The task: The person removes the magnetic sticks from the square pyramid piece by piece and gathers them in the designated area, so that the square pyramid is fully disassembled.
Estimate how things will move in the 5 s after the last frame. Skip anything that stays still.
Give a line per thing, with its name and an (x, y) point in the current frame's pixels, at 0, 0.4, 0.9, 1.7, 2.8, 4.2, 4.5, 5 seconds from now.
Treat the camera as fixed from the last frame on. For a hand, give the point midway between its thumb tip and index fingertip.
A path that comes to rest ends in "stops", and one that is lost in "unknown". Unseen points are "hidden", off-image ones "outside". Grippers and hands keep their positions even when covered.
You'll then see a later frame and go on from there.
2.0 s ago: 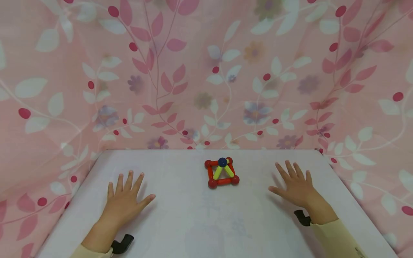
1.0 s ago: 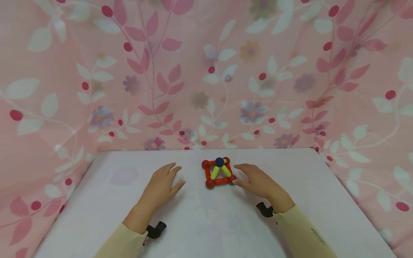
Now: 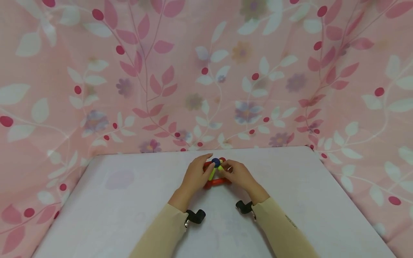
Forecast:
blue magnetic ball: (216, 163) (213, 164) (212, 167) (210, 167) (210, 173) stops
yellow magnetic stick: (212, 173) hidden hidden hidden hidden (201, 181) hidden hidden
yellow magnetic stick: (221, 161) (219, 163) (219, 166) (218, 170) (218, 176) (221, 190) (221, 195) (221, 195)
yellow magnetic stick: (221, 169) (220, 171) (218, 174) (219, 180) (219, 191) (204, 202) stops
red magnetic stick: (208, 164) hidden hidden hidden hidden (212, 175) stops
red stick-and-ball frame: (216, 175) (215, 176) (215, 179) (214, 182) (212, 188) (209, 195) stops
red magnetic ball: hidden hidden hidden (225, 194) (221, 203) (202, 214) (198, 213) (199, 214)
left hand: (212, 160) (215, 164) (214, 167) (211, 166) (212, 174) (205, 170) (208, 171) (209, 172)
right hand: (219, 171) (217, 174) (215, 177) (217, 185) (213, 178) (217, 194) (217, 192) (211, 176)

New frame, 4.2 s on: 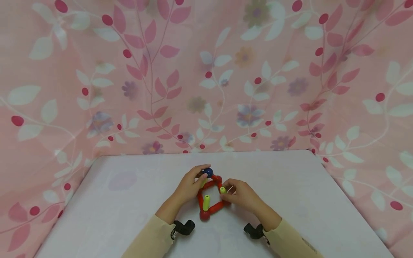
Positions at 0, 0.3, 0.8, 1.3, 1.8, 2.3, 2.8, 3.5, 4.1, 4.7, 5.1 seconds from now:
blue magnetic ball: (208, 173) (210, 174) (210, 174) (210, 175) (204, 171) (205, 169) (208, 171) (211, 174) (190, 162) (184, 163) (184, 164)
yellow magnetic stick: (203, 183) hidden hidden hidden hidden (207, 179) (210, 182) (212, 184) stops
yellow magnetic stick: (223, 191) (223, 197) (223, 196) (222, 200) (222, 202) (218, 209) (216, 212) (216, 215) stops
yellow magnetic stick: (206, 203) (203, 203) (203, 203) (201, 204) stops
red magnetic stick: (214, 177) (216, 179) (217, 178) (218, 179) (220, 179) (226, 187) (228, 195) (230, 198) stops
red stick-and-ball frame: (212, 196) (211, 197) (211, 198) (210, 199) (211, 200) (212, 203) (212, 206) (214, 209) stops
red magnetic ball: (205, 215) (201, 215) (201, 215) (199, 217) (197, 213) (193, 209) stops
left hand: (208, 171) (210, 172) (211, 174) (211, 175) (206, 170) (206, 169) (210, 171) (211, 173) (191, 162) (184, 162) (182, 161)
right hand: (219, 195) (219, 193) (214, 178) (210, 182) (215, 183) (221, 191) (222, 183) (208, 183) (210, 184) stops

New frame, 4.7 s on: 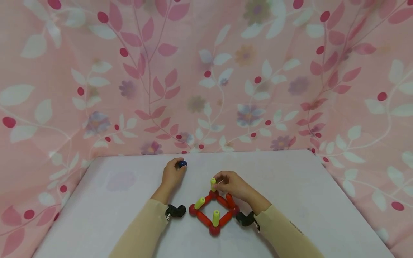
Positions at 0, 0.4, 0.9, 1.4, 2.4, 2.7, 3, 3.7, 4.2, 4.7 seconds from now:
yellow magnetic stick: (214, 185) (214, 185) (213, 185) (213, 183) (191, 168) (171, 171) (158, 173) (152, 176) stops
yellow magnetic stick: (200, 204) (200, 204) (200, 204) (200, 204) (200, 201) (201, 199) (201, 197) stops
red magnetic ball: (194, 210) (194, 210) (194, 210) (194, 210) (194, 207) (194, 205) (194, 203) stops
left hand: (183, 163) (181, 162) (201, 169) (216, 182) (189, 166) (168, 169) (154, 172) (146, 179) (169, 176) (208, 186)
right hand: (211, 186) (212, 187) (214, 189) (211, 192) (212, 192) (213, 190) (213, 190) (214, 188) (225, 190) (230, 206)

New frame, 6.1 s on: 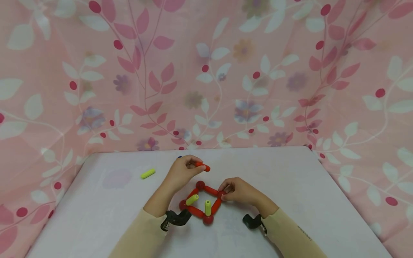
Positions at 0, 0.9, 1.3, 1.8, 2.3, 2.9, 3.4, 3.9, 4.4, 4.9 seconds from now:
yellow magnetic stick: (208, 208) (208, 208) (210, 207) (212, 205) (213, 204) (213, 203) (213, 201) (212, 200) (199, 184) (169, 186)
yellow magnetic stick: (192, 200) (192, 200) (193, 201) (194, 201) (195, 201) (196, 200) (201, 199) (200, 198) (196, 202) (197, 204)
red magnetic stick: (203, 166) (156, 182) (149, 184) stops
red magnetic ball: (184, 206) (184, 207) (185, 207) (187, 208) (187, 209) hidden hidden hidden (188, 213) (190, 215)
left hand: (202, 168) (153, 182) (146, 187) (144, 183) (173, 189) (205, 198) (214, 204) (214, 202) (199, 183) (172, 188)
right hand: (218, 197) (218, 197) (219, 196) (218, 193) (218, 189) (219, 207) (215, 215) stops

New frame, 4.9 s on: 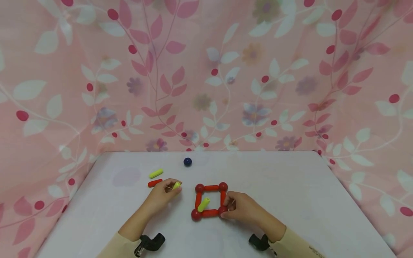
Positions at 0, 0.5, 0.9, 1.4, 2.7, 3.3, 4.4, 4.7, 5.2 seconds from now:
yellow magnetic stick: (176, 186) (156, 189) (153, 188) stops
yellow magnetic stick: (204, 205) (209, 205) (214, 205) (220, 204) (219, 201) (215, 202) (174, 196) (159, 196) (153, 192)
red stick-and-ball frame: (210, 201) (214, 199) (216, 198) (218, 197) stops
red magnetic ball: (196, 215) (203, 216) (209, 218) (217, 217) (215, 219) (218, 215) (224, 213) stops
left hand: (179, 188) (159, 191) (155, 189) (154, 186) (219, 203) (216, 202) (176, 194) (163, 196) (154, 194)
right hand: (222, 213) (225, 210) (229, 205) (232, 198) (217, 215) (219, 214) (221, 216) stops

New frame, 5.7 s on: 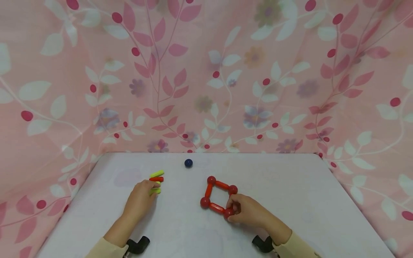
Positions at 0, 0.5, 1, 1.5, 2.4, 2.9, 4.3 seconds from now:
red stick-and-ball frame: (219, 197) (217, 198) (214, 200) (211, 202) (205, 212) (200, 228) (195, 232)
red magnetic ball: (228, 214) (229, 214) (227, 215) (226, 217) (229, 212) (226, 218) (219, 174)
left hand: (157, 193) (195, 208) (214, 215) (216, 218) (215, 233) (209, 211) (195, 213)
right hand: (226, 217) (226, 217) (224, 218) (221, 221) (224, 215) (221, 221) (215, 175)

